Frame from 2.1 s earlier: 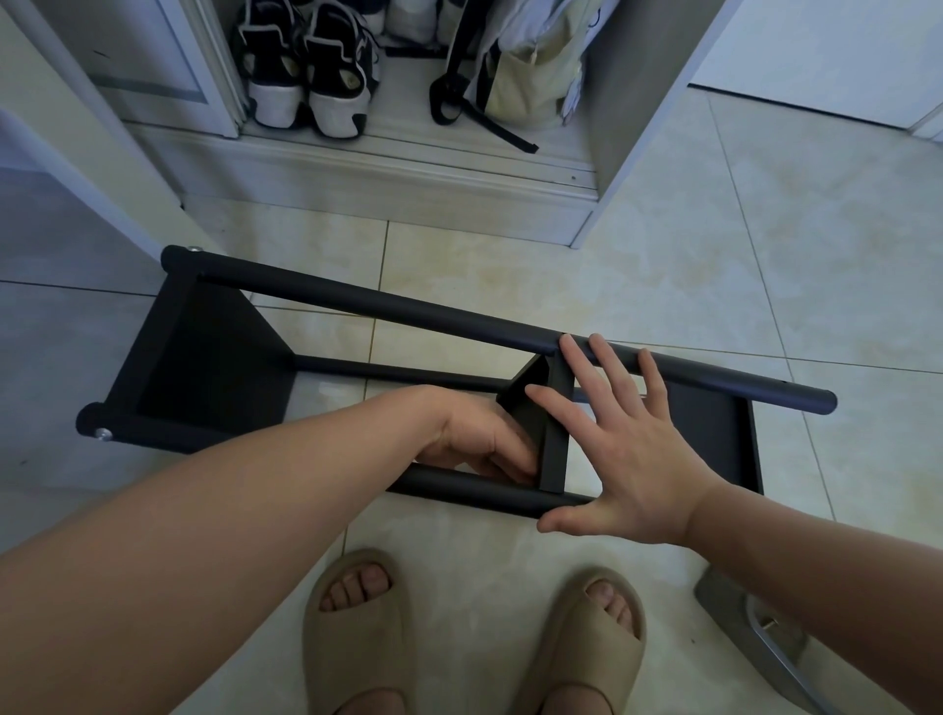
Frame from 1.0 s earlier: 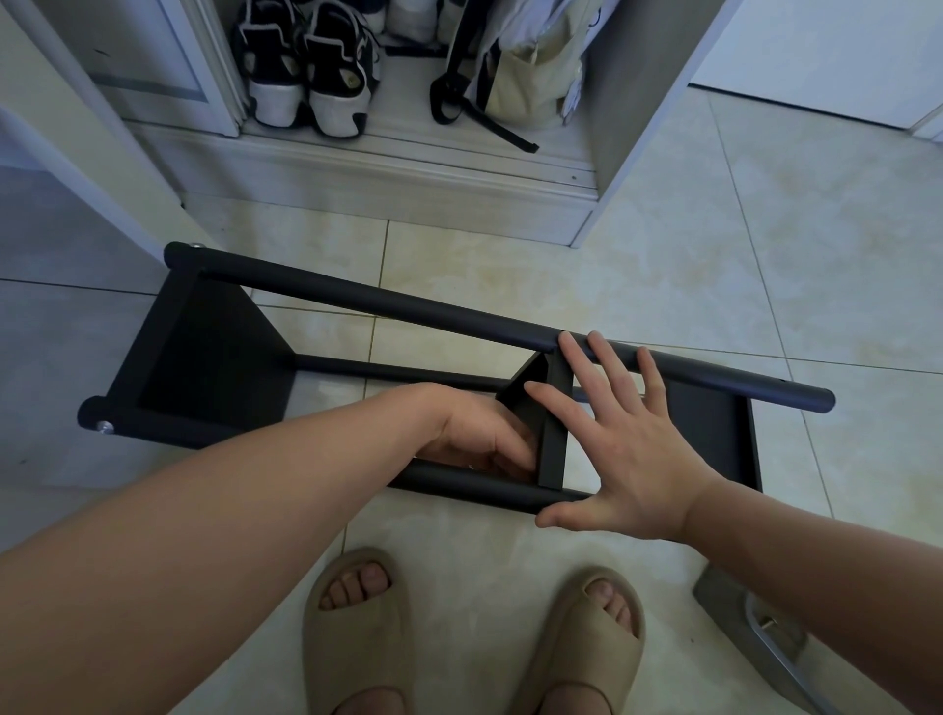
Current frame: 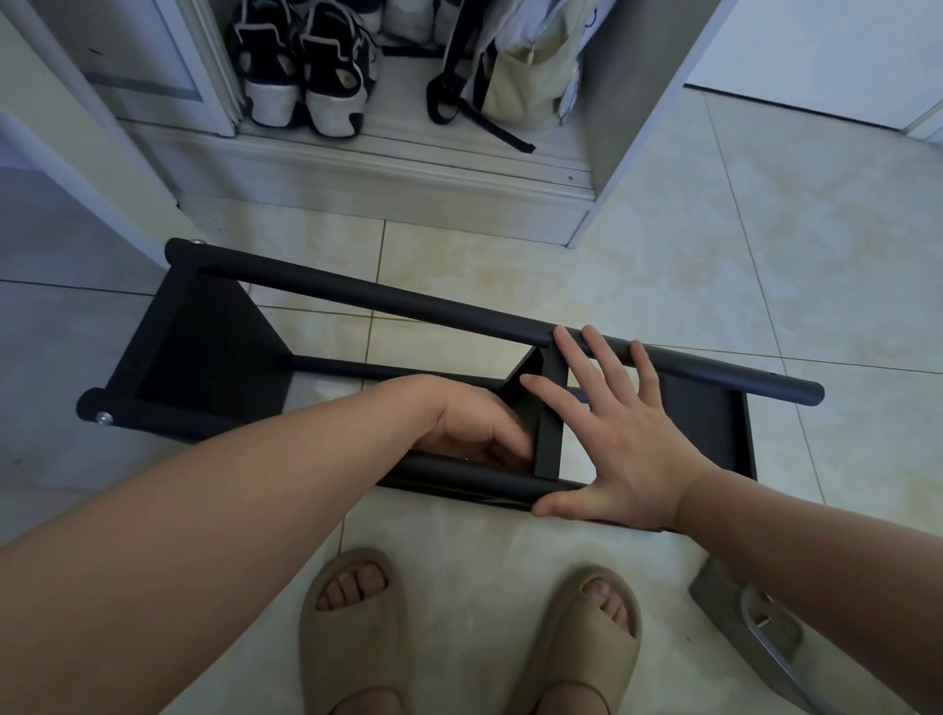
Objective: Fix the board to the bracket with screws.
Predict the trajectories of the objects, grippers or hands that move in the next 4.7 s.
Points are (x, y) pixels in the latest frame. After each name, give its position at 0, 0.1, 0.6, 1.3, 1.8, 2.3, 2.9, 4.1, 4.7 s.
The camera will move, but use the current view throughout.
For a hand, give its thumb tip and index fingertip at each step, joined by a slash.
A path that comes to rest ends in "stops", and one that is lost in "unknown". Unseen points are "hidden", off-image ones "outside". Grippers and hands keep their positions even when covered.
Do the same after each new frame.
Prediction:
black metal shelf rack frame: (528, 376) (527, 376) (530, 389) (529, 396) stops
right hand: (524, 504)/(526, 375) (523, 504)/(526, 376) (524, 498)/(542, 352) (523, 508)/(540, 358) stops

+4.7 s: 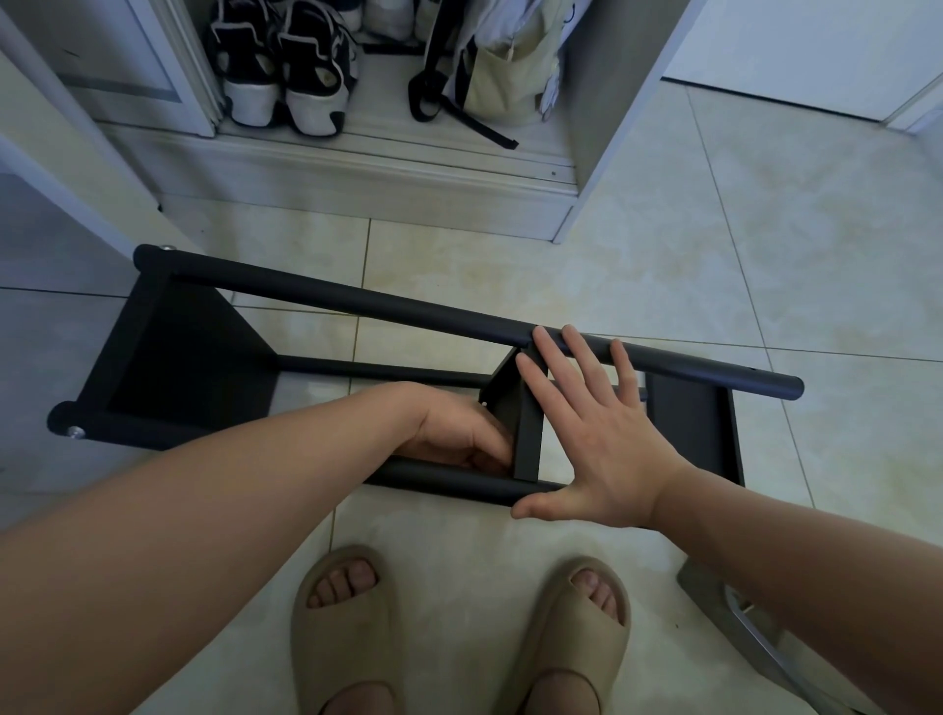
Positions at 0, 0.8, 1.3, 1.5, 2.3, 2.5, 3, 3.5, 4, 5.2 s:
left hand: (514, 474)/(523, 481) (502, 467)/(516, 467) (507, 471)/(514, 464) (502, 465)/(513, 461) (511, 474)/(520, 483) (504, 473)/(506, 475) (502, 470)/(511, 476) stops

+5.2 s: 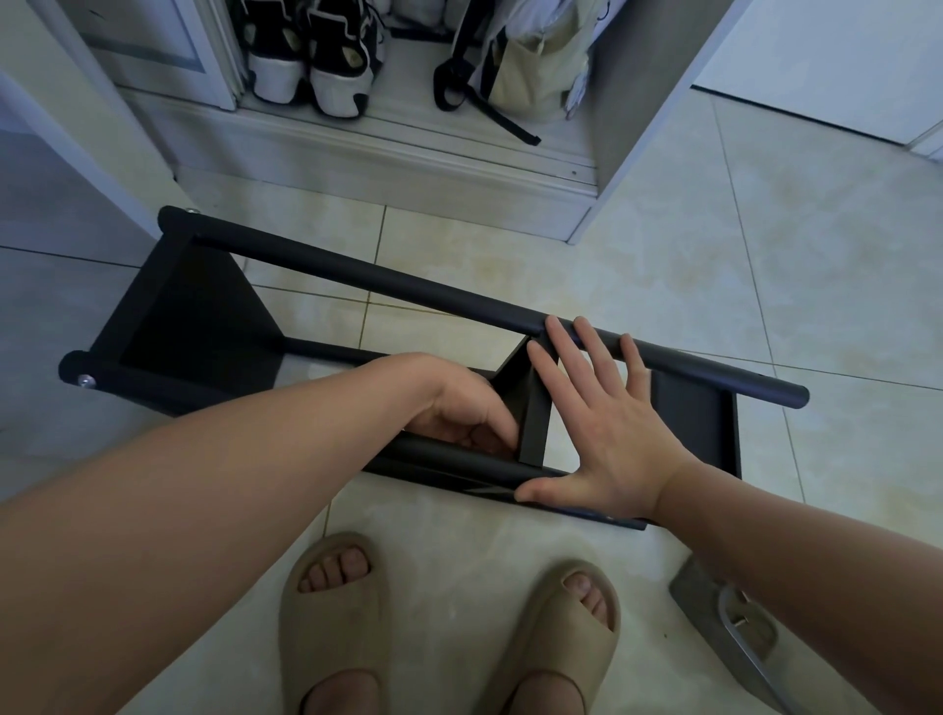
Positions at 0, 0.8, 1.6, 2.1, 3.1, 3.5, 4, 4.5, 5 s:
left hand: (512, 462)/(520, 469) (514, 456)/(523, 462) (504, 455)/(521, 454) (500, 456)/(517, 460) (501, 458)/(519, 464) (500, 455)/(525, 452) (503, 459)/(523, 463) (514, 451)/(530, 462) (499, 450)/(518, 450)

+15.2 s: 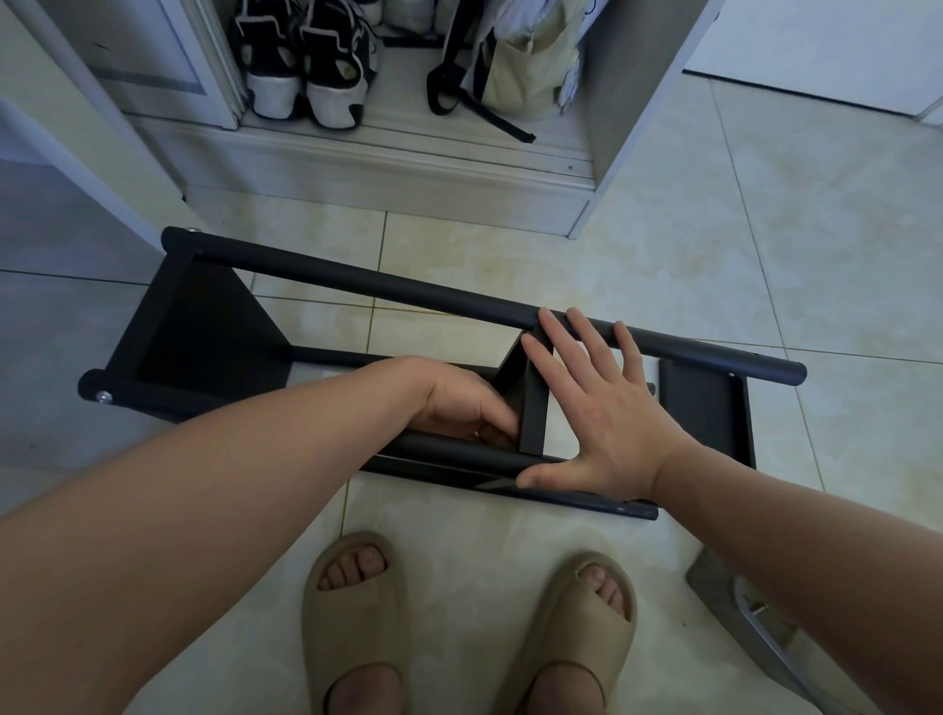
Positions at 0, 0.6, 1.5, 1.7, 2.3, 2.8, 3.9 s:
black metal shelf rack frame: (517, 376) (516, 376) (517, 376) (516, 375) (508, 408) (508, 420) (488, 362)
left hand: (519, 447)/(529, 458) (506, 446)/(521, 448) (505, 447)/(522, 448) (506, 447)/(523, 448) (486, 418)/(464, 430) (423, 460)/(445, 446) (419, 263)/(439, 244)
right hand: (509, 472)/(524, 335) (509, 473)/(524, 336) (510, 472)/(525, 336) (510, 472)/(525, 336) (517, 474)/(527, 339) (634, 485)/(604, 462) (527, 277)/(544, 238)

